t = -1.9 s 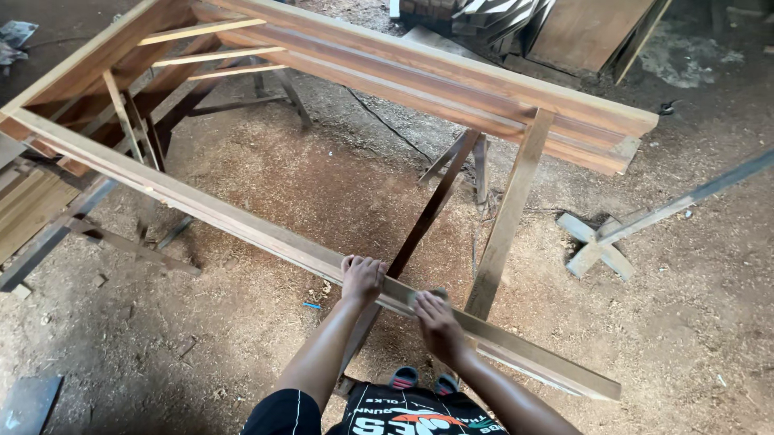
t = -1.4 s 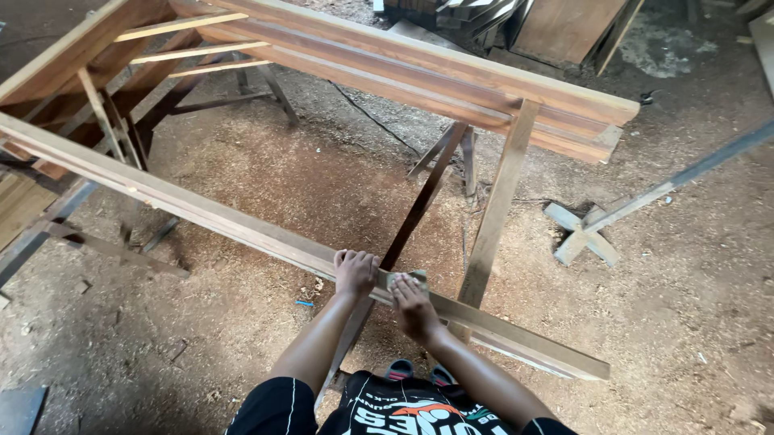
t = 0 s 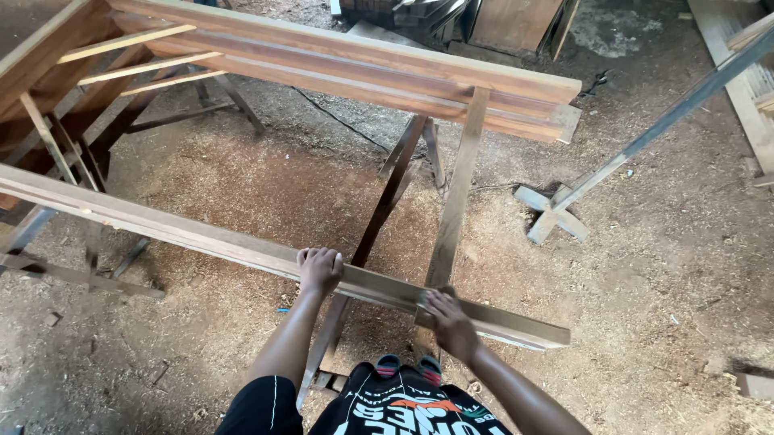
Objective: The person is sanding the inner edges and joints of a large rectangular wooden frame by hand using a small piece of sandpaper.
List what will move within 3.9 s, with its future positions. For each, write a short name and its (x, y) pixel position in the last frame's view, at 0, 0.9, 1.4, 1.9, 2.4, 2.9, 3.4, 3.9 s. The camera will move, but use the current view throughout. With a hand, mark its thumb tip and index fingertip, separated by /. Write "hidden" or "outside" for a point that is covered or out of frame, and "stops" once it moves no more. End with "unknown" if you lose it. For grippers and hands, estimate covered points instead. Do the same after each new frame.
small piece of sandpaper: (440, 297) (477, 289) (505, 296) (516, 309) (469, 300) (433, 283) (503, 307) (496, 309)
left hand: (339, 257)/(336, 260) (413, 251)/(405, 251) (414, 249)/(406, 254) (413, 252)/(408, 258) (412, 255)/(409, 256) (414, 256)/(409, 259) stops
right hand: (430, 314)/(427, 302) (466, 301)/(462, 291) (491, 308)/(490, 301) (504, 329)/(498, 317) (462, 321)/(457, 309) (423, 298)/(422, 285) (491, 322)/(491, 313) (488, 329)/(479, 317)

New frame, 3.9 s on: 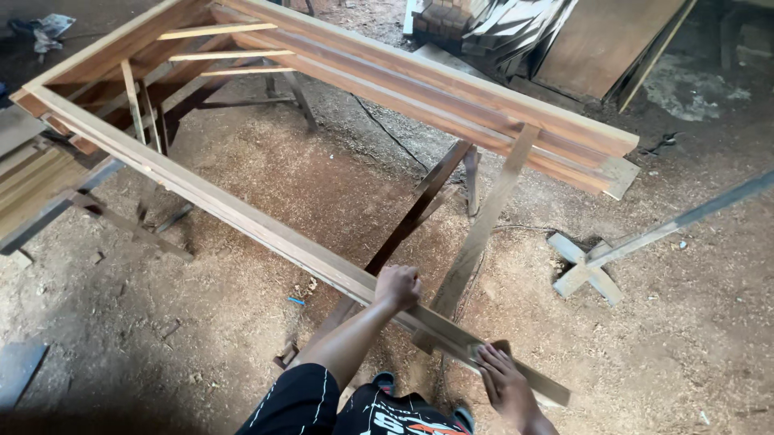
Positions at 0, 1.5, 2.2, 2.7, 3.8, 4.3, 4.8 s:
small piece of sandpaper: (493, 350) (519, 339) (520, 339) (550, 363) (560, 386) (555, 373) (557, 354)
left hand: (419, 280)/(414, 284) (455, 297)/(447, 301) (454, 299)/(447, 309) (454, 300)/(447, 311) (448, 309)/(439, 314) (467, 325)/(452, 308) (509, 330)/(460, 299)
right hand: (481, 369)/(474, 354) (508, 357)/(502, 347) (506, 356)/(501, 341) (537, 383)/(532, 367) (553, 406)/(548, 388) (543, 393)/(536, 376) (552, 375)/(541, 362)

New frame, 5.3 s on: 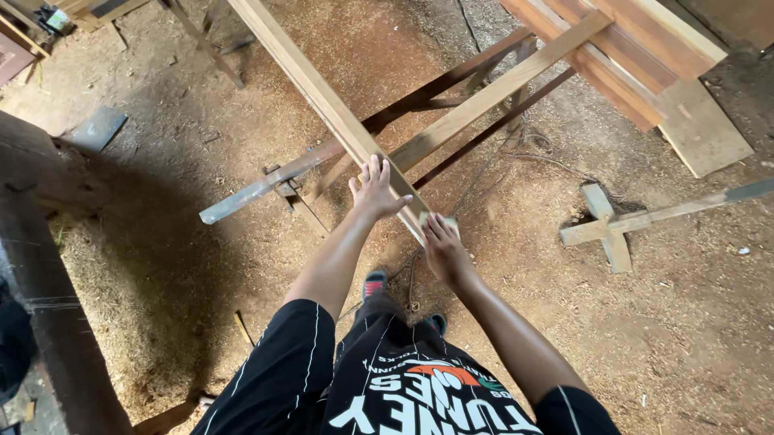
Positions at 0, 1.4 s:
small piece of sandpaper: (443, 225) (447, 241)
left hand: (412, 201)/(384, 159) (388, 193)/(382, 170)
right hand: (426, 239)/(427, 226) (442, 258)/(442, 241)

